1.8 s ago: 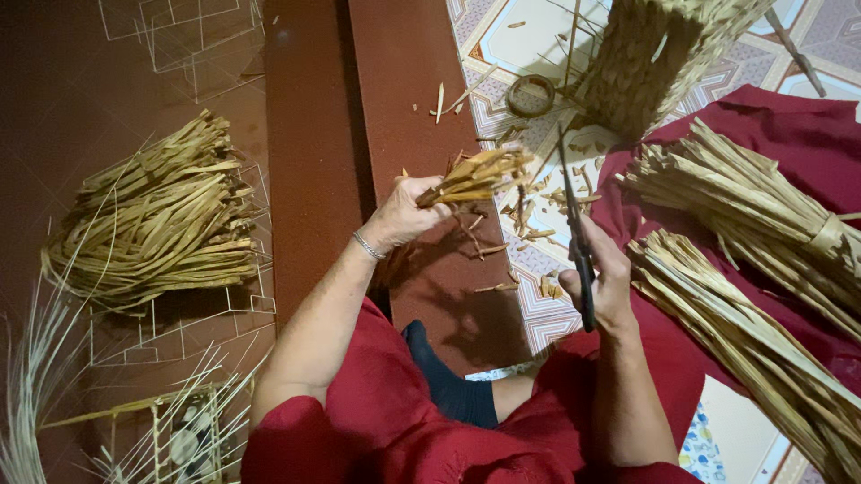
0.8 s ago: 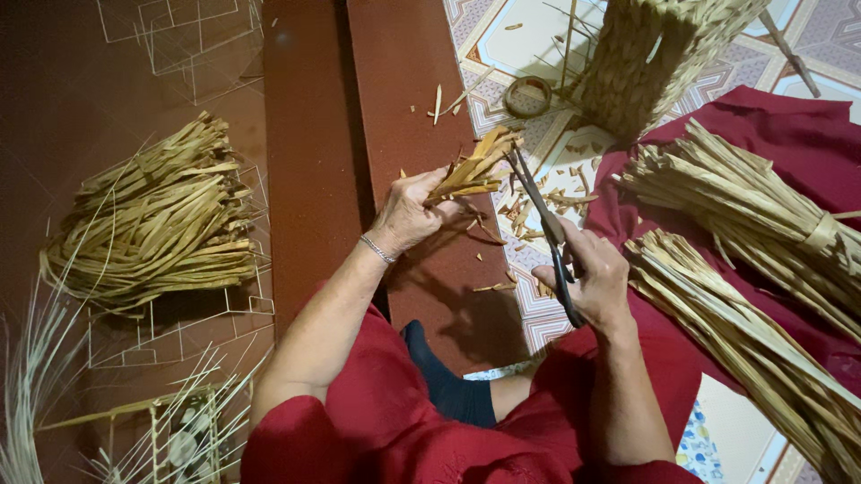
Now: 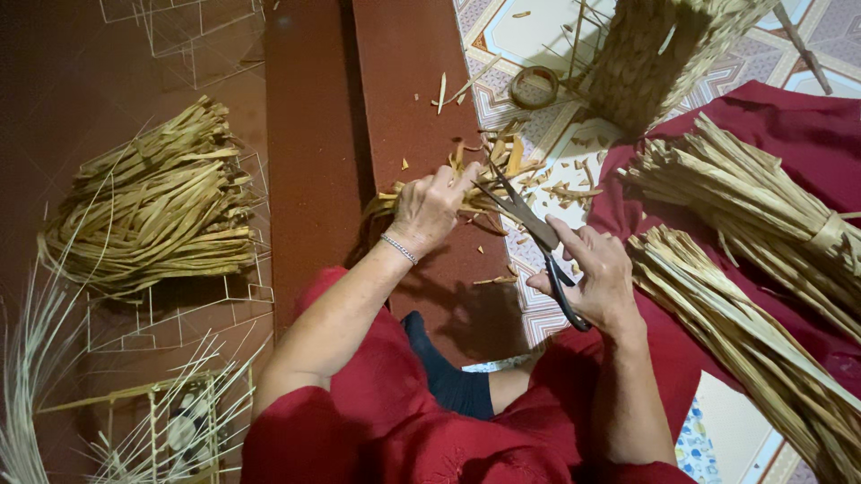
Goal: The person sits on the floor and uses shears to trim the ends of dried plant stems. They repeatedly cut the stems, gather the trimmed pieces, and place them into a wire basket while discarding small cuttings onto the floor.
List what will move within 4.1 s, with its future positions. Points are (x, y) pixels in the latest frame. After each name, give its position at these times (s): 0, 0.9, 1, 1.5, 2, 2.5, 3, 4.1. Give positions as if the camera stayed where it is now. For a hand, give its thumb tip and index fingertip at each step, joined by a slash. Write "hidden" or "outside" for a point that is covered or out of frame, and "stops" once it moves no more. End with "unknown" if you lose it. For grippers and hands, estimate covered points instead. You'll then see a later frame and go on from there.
large black shears: (541, 238) (532, 242) (534, 243) (575, 225) (514, 239) (504, 248) (496, 250) (535, 233)
bunch of dried stems: (451, 196) (451, 198) (452, 198) (432, 166) (412, 170) (407, 172) (407, 166) (399, 164)
left hand: (446, 189)/(473, 160) (459, 192)/(468, 174) (458, 193)/(468, 175) (456, 167)/(456, 166) (425, 140)/(427, 172) (429, 155)/(428, 175) (430, 153)/(434, 165) (419, 150)/(429, 161)
right hand: (529, 281)/(551, 219) (520, 274)/(539, 227) (520, 270)/(536, 226) (568, 246)/(573, 214) (518, 277)/(533, 229) (510, 282)/(523, 235) (507, 280)/(514, 236) (553, 250)/(523, 235)

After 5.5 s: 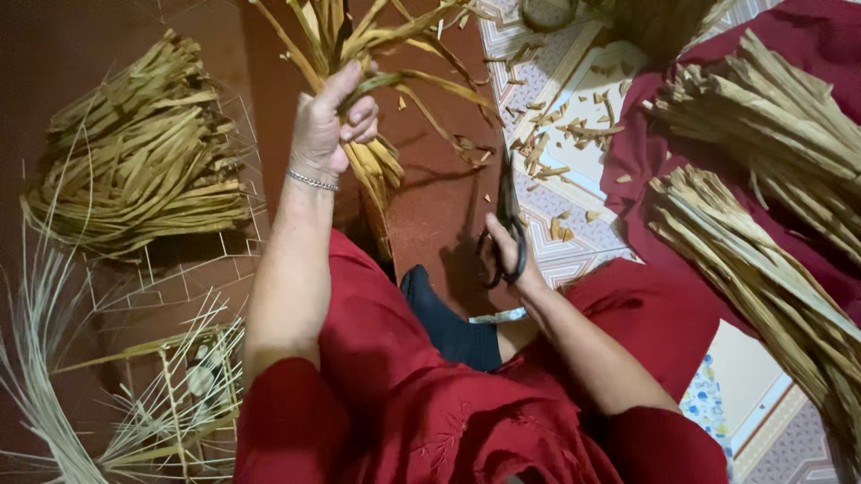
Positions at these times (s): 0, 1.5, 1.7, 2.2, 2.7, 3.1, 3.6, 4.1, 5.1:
large black shears: (506, 210) (456, 222) stops
bunch of dried stems: (347, 105) (615, 198) (623, 221) (661, 253) (711, 284) (844, 289) (790, 307) hidden hidden
left hand: (349, 65)/(374, 74) (626, 267)/(638, 131) (570, 273)/(612, 151) (525, 252)/(545, 199) (537, 207)/(542, 199) (731, 174)/(739, 179) (660, 206)/(685, 194) (651, 225)/(672, 161) (646, 254)/(686, 204)
right hand: (493, 217)/(486, 237) (547, 205)/(547, 195) (603, 208)/(588, 206) (687, 244)/(673, 234) outside outside (828, 371)/(843, 392) (671, 274)/(750, 215) (705, 224)/(716, 227)

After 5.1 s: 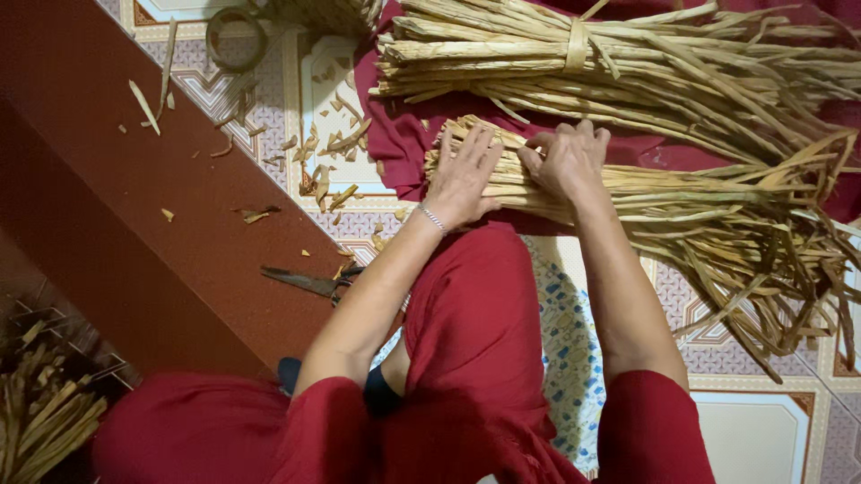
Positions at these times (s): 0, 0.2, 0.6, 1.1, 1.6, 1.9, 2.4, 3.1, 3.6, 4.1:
single long dried stem: hidden (531, 119) (618, 153) (761, 210) (591, 319) (566, 300) (566, 300) (566, 300) hidden hidden
left hand: (497, 204)/(497, 142) (497, 203)/(504, 143) (491, 196)/(500, 144) (519, 226)/(556, 136) (531, 194)/(569, 141) (458, 149)/(437, 103) (415, 153)/(408, 130) (461, 144)/(442, 120) (296, 209)/(292, 199) (159, 434)/(124, 426)
right hand: (522, 149)/(534, 143) (533, 117)/(536, 117) outside (769, 263)/(767, 244) (547, 263)/(549, 253) (532, 238)/(538, 224) (519, 185)/(520, 149) (515, 196)/(528, 161) (525, 218)/(533, 194) (485, 214)/(482, 202)

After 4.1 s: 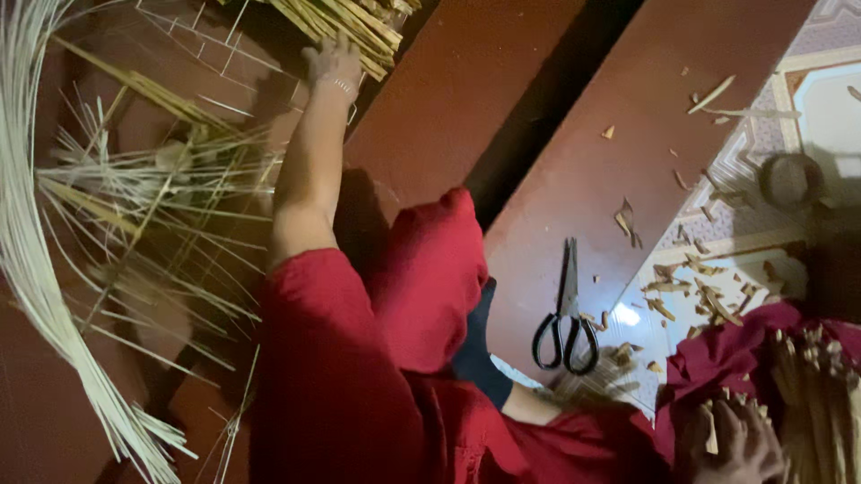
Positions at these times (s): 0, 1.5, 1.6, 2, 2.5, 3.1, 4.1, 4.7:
large black shears: (568, 309) (582, 329) (585, 330) (590, 326) (581, 321) (576, 318) (583, 312) (575, 316)
bunch of dried stems: hidden hidden hidden (356, 76) (318, 60) (410, 107) (315, 129) (325, 124)
left hand: (348, 85)/(350, 44) (342, 83)/(357, 19) unknown
right hand: (703, 413)/(722, 412) (586, 355)/(608, 341) (583, 359)/(605, 346) (576, 358)/(602, 333) (567, 354)/(595, 327) (564, 350)/(593, 322) (571, 342)/(598, 314) (564, 348)/(592, 318)

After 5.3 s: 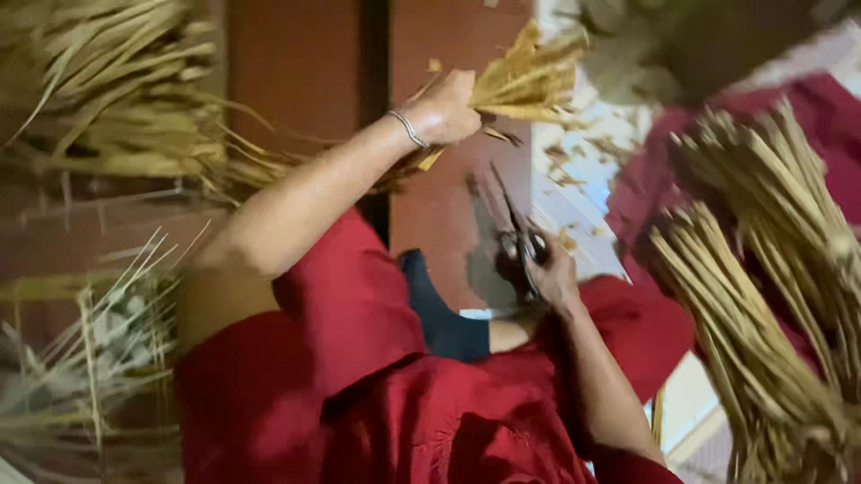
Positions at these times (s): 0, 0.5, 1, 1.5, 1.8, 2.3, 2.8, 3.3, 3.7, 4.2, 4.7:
large black shears: (519, 231) (646, 195) (650, 197) (685, 189) (687, 180) (621, 211) (613, 217) (629, 211) (662, 196) (633, 201) (694, 203)
bunch of dried stems: (430, 134) (569, 156) (676, 163) stops
few thin dried stems: hidden hidden hidden (574, 181) (572, 205) (567, 197) (559, 194) (561, 178) (519, 162) (545, 152) (577, 215)
left hand: (474, 115)/(470, 101) (521, 152)/(503, 100) (557, 141)/(550, 136) (586, 172)/(585, 173) (597, 193)/(606, 176) (600, 151)/(600, 147) (605, 148)/(602, 147) (599, 122)/(594, 127) (560, 132)/(556, 128) (587, 142)/(581, 143) (604, 210)/(599, 203)
right hand: (521, 251)/(532, 229) (628, 201)/(623, 203) (647, 198)/(628, 203) (648, 192)/(660, 182) (637, 191)/(663, 172) (606, 219)/(620, 198) (591, 228)/(618, 206) (616, 216)/(607, 215) (654, 200)/(635, 208) (641, 206)/(613, 197) (658, 200)/(677, 187)

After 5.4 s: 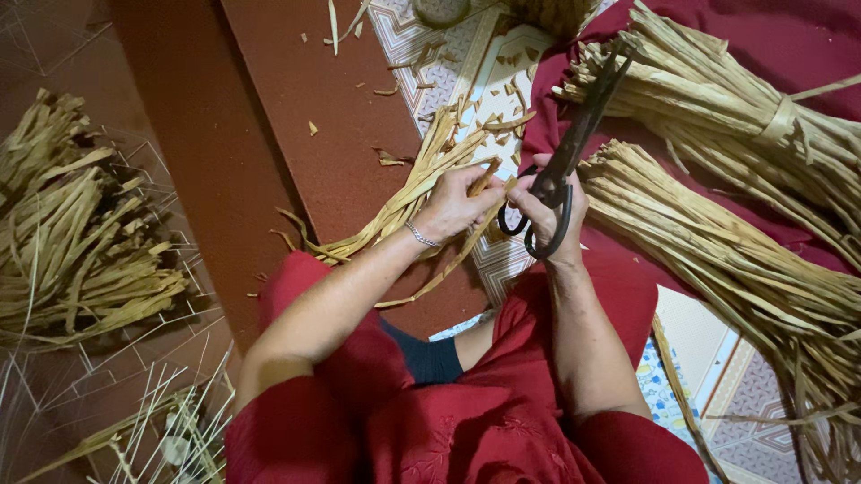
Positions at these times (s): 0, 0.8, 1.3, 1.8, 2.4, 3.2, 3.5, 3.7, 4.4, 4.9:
large black shears: (560, 167) (555, 168) (550, 163) (499, 204) (497, 206) (545, 174) (527, 178) (521, 182) (488, 199) (488, 198)
few thin dried stems: (475, 231) (467, 229) (462, 221) (437, 200) (437, 203) (397, 172) (405, 176) (404, 179) (420, 185) (421, 183)
left hand: (502, 191)/(501, 191) (501, 198)/(496, 199) (495, 187)/(491, 186) (463, 142)/(460, 142) (464, 146)/(459, 144) (410, 101)/(404, 107) (431, 136)/(424, 129) (432, 129)/(424, 130) (459, 143)/(456, 138) (463, 139)/(458, 140)
right hand: (516, 191)/(537, 159) (509, 195)/(530, 164) (509, 188)/(527, 164) (484, 222)/(501, 188) (480, 222)/(497, 188) (534, 178)/(527, 187) (519, 187)/(512, 182) (510, 193)/(506, 187) (481, 213)/(485, 195) (483, 210)/(483, 204)

